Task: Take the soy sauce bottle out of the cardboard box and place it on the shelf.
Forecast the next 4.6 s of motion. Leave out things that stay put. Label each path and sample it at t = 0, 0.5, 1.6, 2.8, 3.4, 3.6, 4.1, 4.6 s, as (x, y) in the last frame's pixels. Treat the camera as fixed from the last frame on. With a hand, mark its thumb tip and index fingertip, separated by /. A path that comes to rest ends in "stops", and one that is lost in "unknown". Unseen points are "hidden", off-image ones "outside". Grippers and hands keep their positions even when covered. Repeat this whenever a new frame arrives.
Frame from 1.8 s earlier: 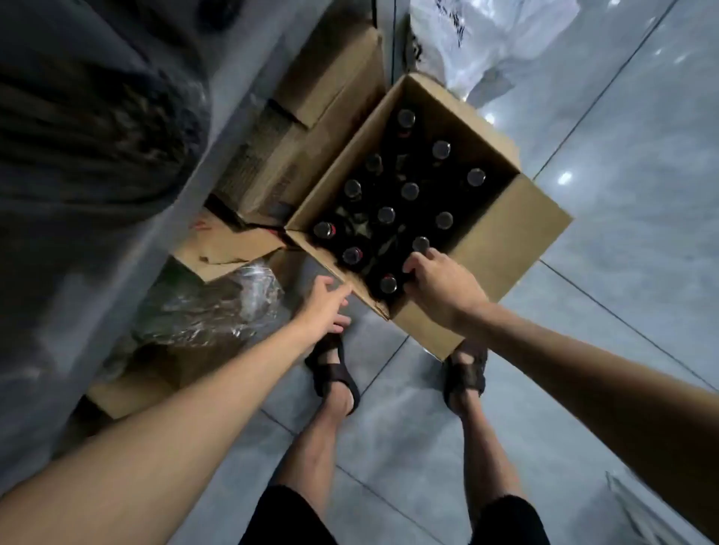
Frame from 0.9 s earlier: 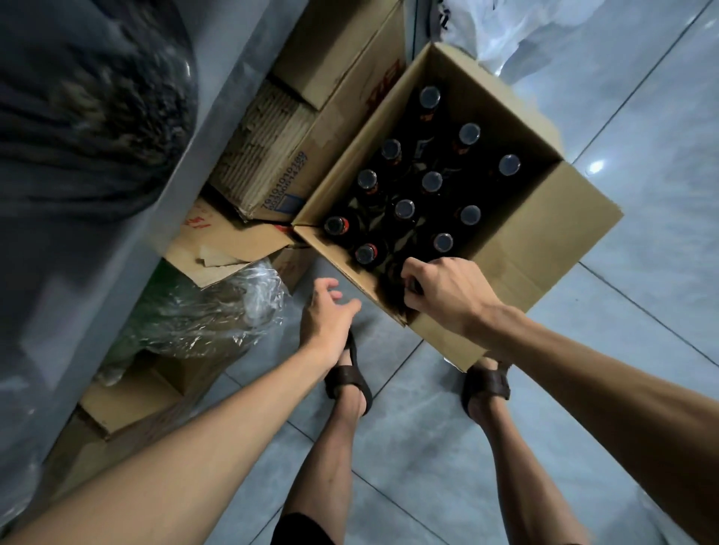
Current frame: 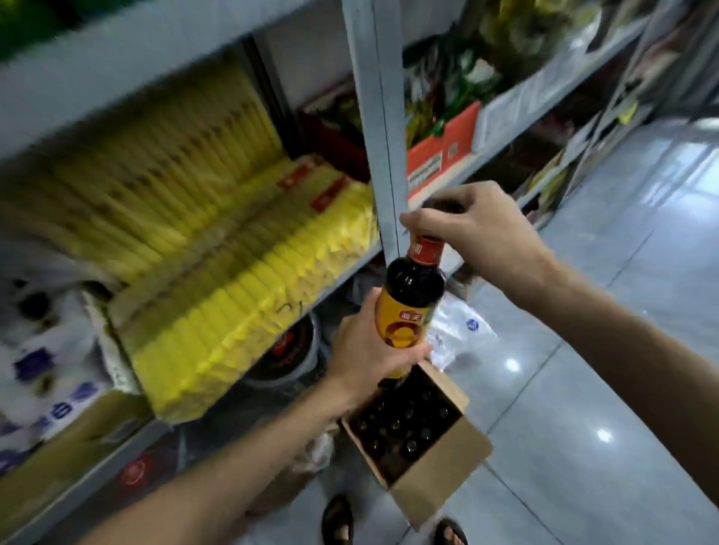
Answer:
yellow-label soy sauce bottle: (407, 306) hidden hidden hidden hidden hidden hidden outside

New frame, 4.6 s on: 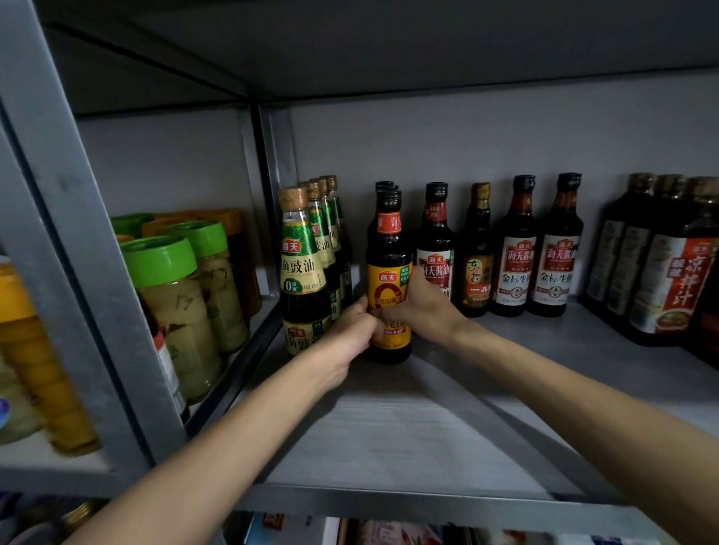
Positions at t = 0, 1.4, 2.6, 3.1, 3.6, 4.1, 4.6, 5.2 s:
left hand: (378, 337)/(372, 295) (385, 337)/(383, 294) outside outside outside outside outside unknown
right hand: (376, 315)/(395, 277) (378, 316)/(396, 280) outside outside outside outside outside unknown

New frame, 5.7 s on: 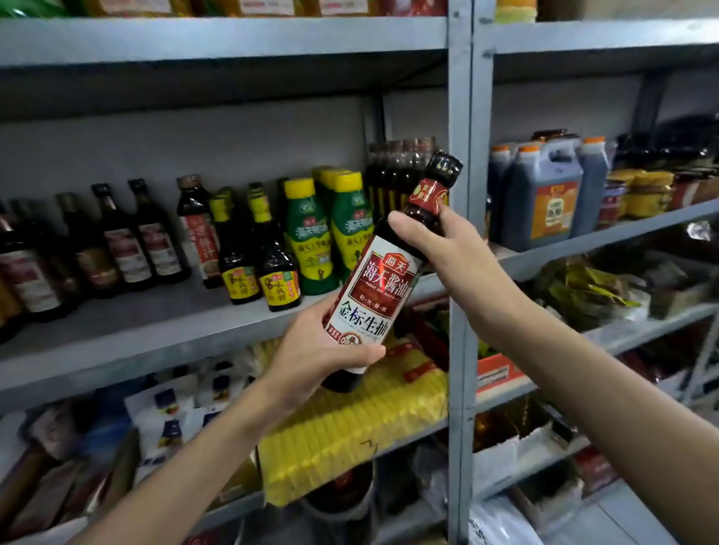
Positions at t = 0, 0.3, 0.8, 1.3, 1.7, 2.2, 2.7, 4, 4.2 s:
red-and-white-label soy sauce bottle: (382, 281) (192, 275) outside (27, 273) (37, 250) (59, 256) (61, 259) (74, 257) (74, 256)
left hand: (375, 358)/(366, 319) (192, 342)/(197, 313) outside (37, 307)/(29, 292) (39, 309)/(38, 277) (34, 356)/(61, 321) stops
right hand: (377, 221)/(382, 219) (175, 251)/(207, 233) outside outside/(19, 276) (11, 264)/(28, 253) (39, 275)/(57, 244) (38, 276)/(62, 245) (60, 291)/(81, 267) (60, 291)/(82, 267)

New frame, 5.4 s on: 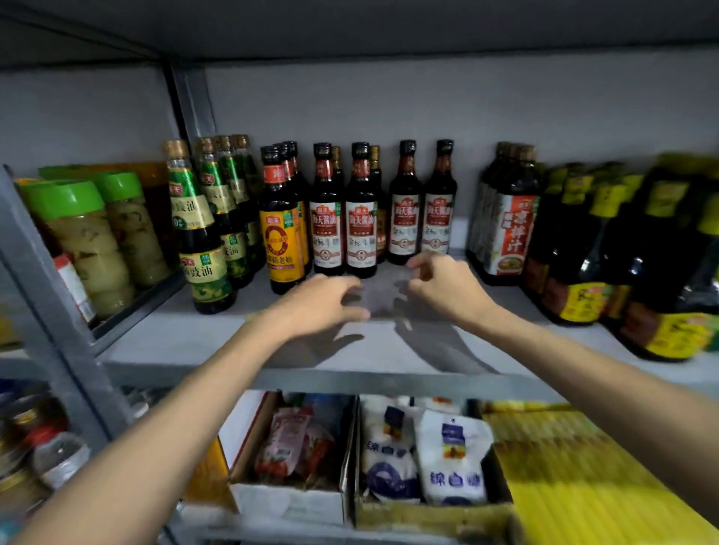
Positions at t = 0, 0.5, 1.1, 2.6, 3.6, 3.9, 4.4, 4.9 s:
red-and-white-label soy sauce bottle: hidden hidden outside outside outside outside (475, 336) (428, 243)
left hand: (376, 316)/(371, 289) outside outside outside outside outside (528, 426)/(486, 346) (438, 312)/(427, 270)
right hand: (419, 287)/(413, 275) outside outside outside outside unknown

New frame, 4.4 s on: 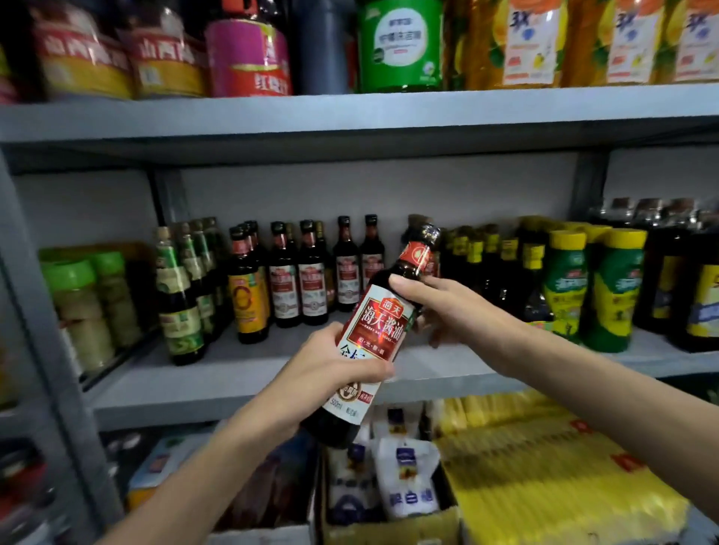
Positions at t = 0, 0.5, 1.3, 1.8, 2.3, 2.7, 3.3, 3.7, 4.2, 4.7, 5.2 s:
red-and-white-label soy sauce bottle: (373, 337) (352, 287) (345, 270) (340, 280) stops
left hand: (389, 371)/(376, 340) (358, 331)/(352, 306) (322, 347)/(319, 316) (319, 360)/(324, 330) (319, 362)/(324, 331) (319, 363)/(325, 333) (319, 362)/(325, 333) (320, 362)/(324, 334) (322, 356)/(320, 335) (420, 394)/(418, 382) outside
right hand: (378, 285)/(381, 301) (333, 258)/(343, 252) (330, 283)/(333, 262) (329, 294)/(332, 273) (330, 308)/(339, 285) (330, 305)/(341, 284) (331, 305)/(344, 283) (330, 305)/(344, 283) (346, 316)/(349, 302) (443, 411)/(431, 409) outside

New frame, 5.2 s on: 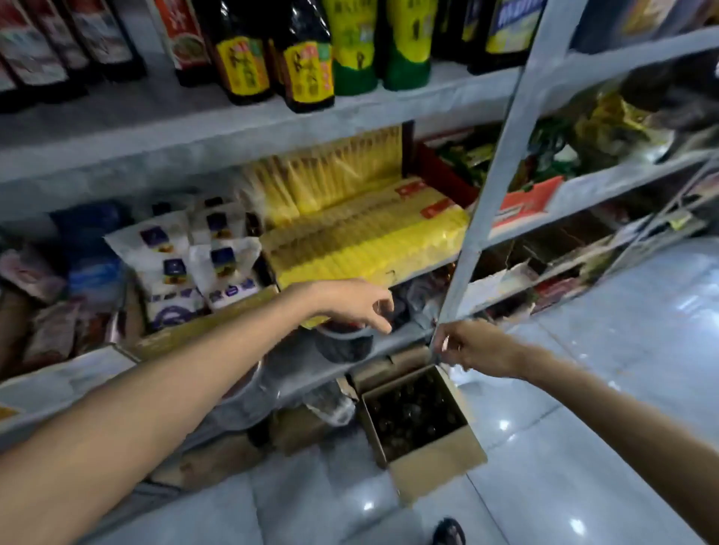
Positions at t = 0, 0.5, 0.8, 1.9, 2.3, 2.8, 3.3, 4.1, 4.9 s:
red-and-white-label soy sauce bottle: hidden (430, 428) (430, 428) (426, 395) (466, 359) (525, 230) (378, 28) outside outside
left hand: (396, 330)/(391, 315) (401, 412)/(397, 407) (382, 430)/(367, 418) (421, 420)/(403, 389) (467, 384)/(454, 364) (513, 275)/(492, 246) (402, 134)/(376, 104) outside (15, 144)/(14, 92)
right hand: (447, 354)/(446, 358) (466, 405)/(463, 405) (426, 422)/(430, 412) (434, 384)/(433, 387) (476, 333)/(477, 339) (551, 147)/(543, 166) outside outside outside

